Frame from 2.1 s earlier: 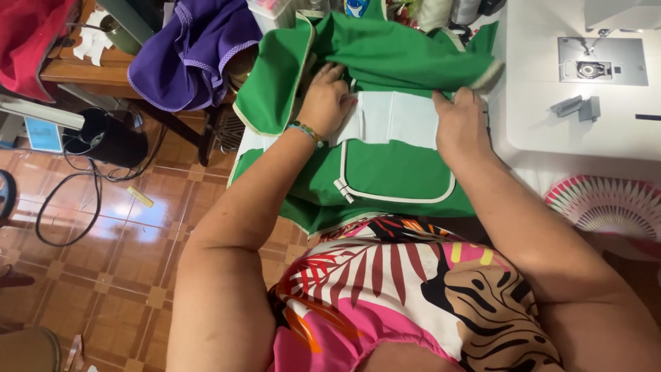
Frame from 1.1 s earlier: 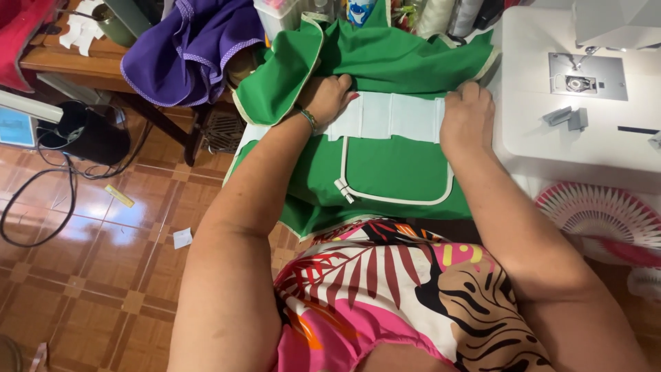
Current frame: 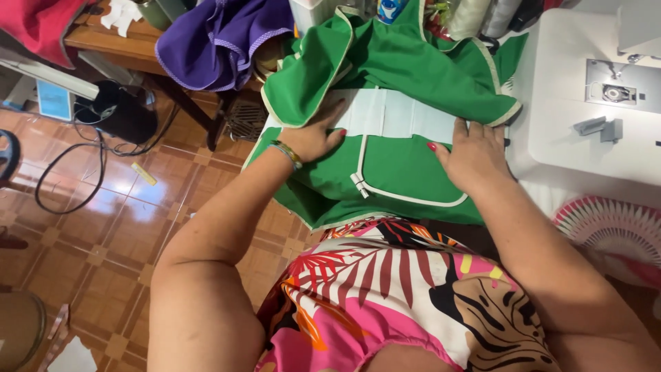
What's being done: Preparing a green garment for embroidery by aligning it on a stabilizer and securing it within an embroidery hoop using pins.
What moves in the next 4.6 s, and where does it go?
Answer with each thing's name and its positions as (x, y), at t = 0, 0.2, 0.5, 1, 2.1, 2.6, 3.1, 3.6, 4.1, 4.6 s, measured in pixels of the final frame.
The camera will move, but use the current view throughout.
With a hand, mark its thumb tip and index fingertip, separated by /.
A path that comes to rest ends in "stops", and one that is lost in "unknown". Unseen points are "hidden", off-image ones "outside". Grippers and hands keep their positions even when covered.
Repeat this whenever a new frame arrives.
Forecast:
green garment with cream trim: (380, 119) (380, 119) (381, 117) (382, 114) (379, 117) (384, 120) (387, 122) (404, 135) (397, 167) (383, 165)
left hand: (342, 135)/(343, 105) (331, 120)/(336, 96) (326, 110)/(330, 92) (296, 114)/(299, 101) (224, 88)/(228, 84) (243, 27)/outside (428, 35)/(428, 33) (465, 266)/(502, 265) (483, 213)/(490, 215) (423, 145)/(429, 109)
right hand: (434, 143)/(462, 120) (435, 142)/(462, 121) (435, 140)/(462, 122) (435, 140)/(460, 124) (433, 142)/(459, 126) (435, 150)/(459, 137) (434, 150)/(458, 139) (433, 144)/(451, 106) (432, 142)/(446, 107) (434, 142)/(446, 107)

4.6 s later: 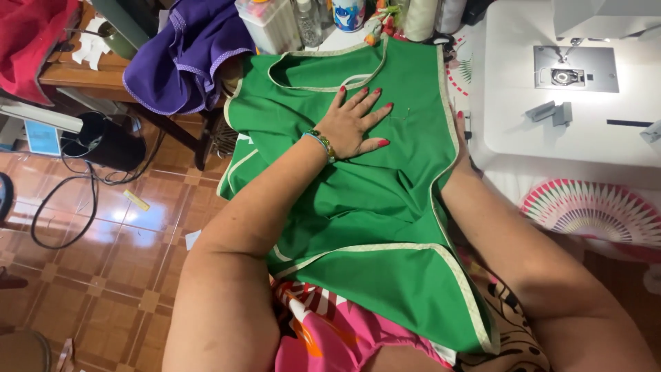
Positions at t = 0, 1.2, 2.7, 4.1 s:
green garment with cream trim: (351, 165) (348, 168) (338, 147) (342, 140)
right hand: (396, 137)/(402, 102) (450, 205)/(454, 186) (396, 218)/(379, 211) (443, 127)/(438, 102)

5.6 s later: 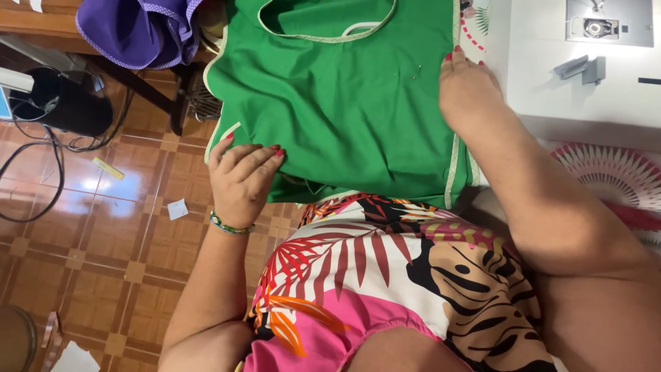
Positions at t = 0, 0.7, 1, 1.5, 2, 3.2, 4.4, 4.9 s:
green garment with cream trim: (336, 103) (335, 103) (338, 99) (346, 95) (337, 92) (335, 95) (337, 90) (344, 93)
left hand: (274, 158)/(284, 156) (286, 118)/(295, 90) (330, 46)/(325, 18) (338, 41)/(330, 19) (375, 105)/(351, 62) (380, 99)/(377, 54) stops
right hand: (457, 88)/(448, 60) (454, 80)/(450, 57) (453, 81)/(450, 59) (453, 86)/(448, 60) (452, 83)/(449, 56) (455, 82)/(452, 63) (457, 185)/(452, 183) (475, 182)/(464, 178)

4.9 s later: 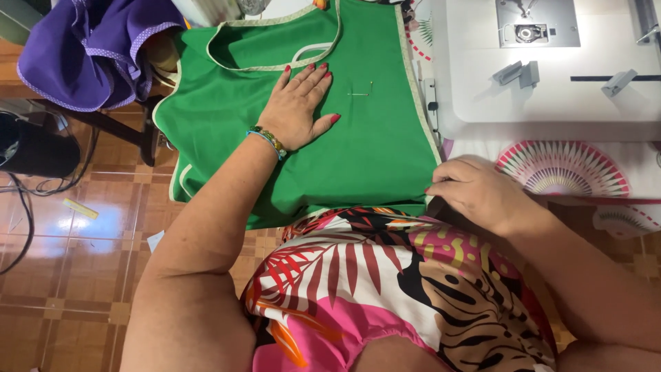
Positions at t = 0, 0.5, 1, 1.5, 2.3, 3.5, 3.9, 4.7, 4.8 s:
right hand: (440, 191)/(429, 189) (461, 197)/(452, 186) (445, 210)/(441, 197) (409, 53)/(408, 29) (398, 67)/(422, 43) (413, 63)/(412, 52) (407, 70)/(412, 13) (328, 78)/(333, 43) (328, 77)/(331, 43)

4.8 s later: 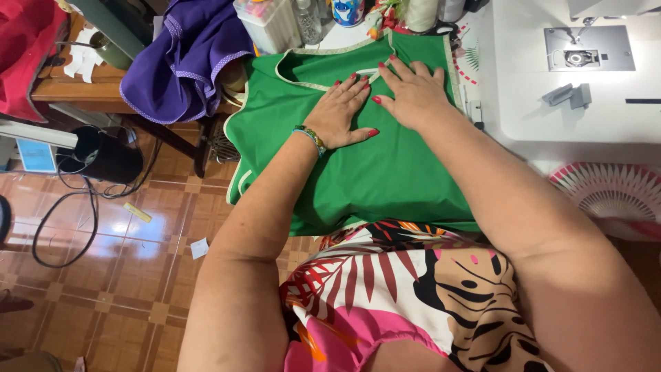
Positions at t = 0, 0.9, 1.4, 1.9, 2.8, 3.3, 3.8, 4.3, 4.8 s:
green garment with cream trim: (353, 134) (350, 135) (348, 134) (348, 134) (363, 137) (354, 144) (360, 140) (359, 146) (352, 146)
left hand: (375, 134)/(370, 88) (367, 132)/(360, 88) (368, 131)/(360, 87) (369, 128)/(358, 85) (253, 205)/(239, 200) (210, 196)/(206, 191) (284, 211)/(268, 196) (259, 204)/(261, 181) (259, 182)/(255, 169)
right hand: (376, 95)/(381, 66) (375, 95)/(383, 64) (387, 94)/(386, 68) (403, 93)/(414, 69) (404, 94)/(415, 74) stops

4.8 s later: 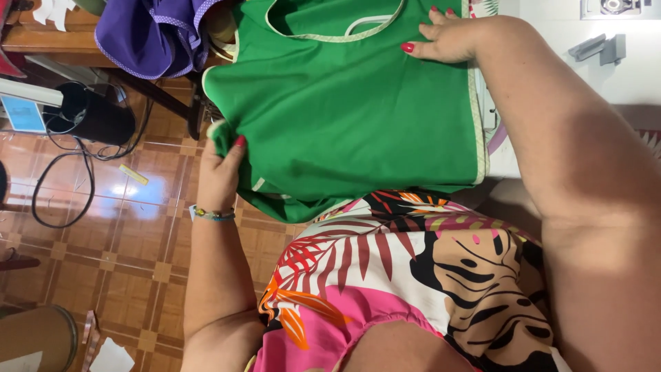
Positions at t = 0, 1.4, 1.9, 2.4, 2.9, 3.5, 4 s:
green garment with cream trim: (346, 103) (348, 98) (343, 93) (342, 94) (345, 88) stops
left hand: (244, 142)/(240, 128) (337, 26)/(342, 25) (355, 41)/(364, 21) stops
right hand: (405, 48)/(421, 25) (423, 52)/(424, 13) (431, 100)/(451, 104) (474, 170)/(481, 156) (445, 151)/(455, 157) (456, 177)/(466, 181) (477, 165)/(483, 175)

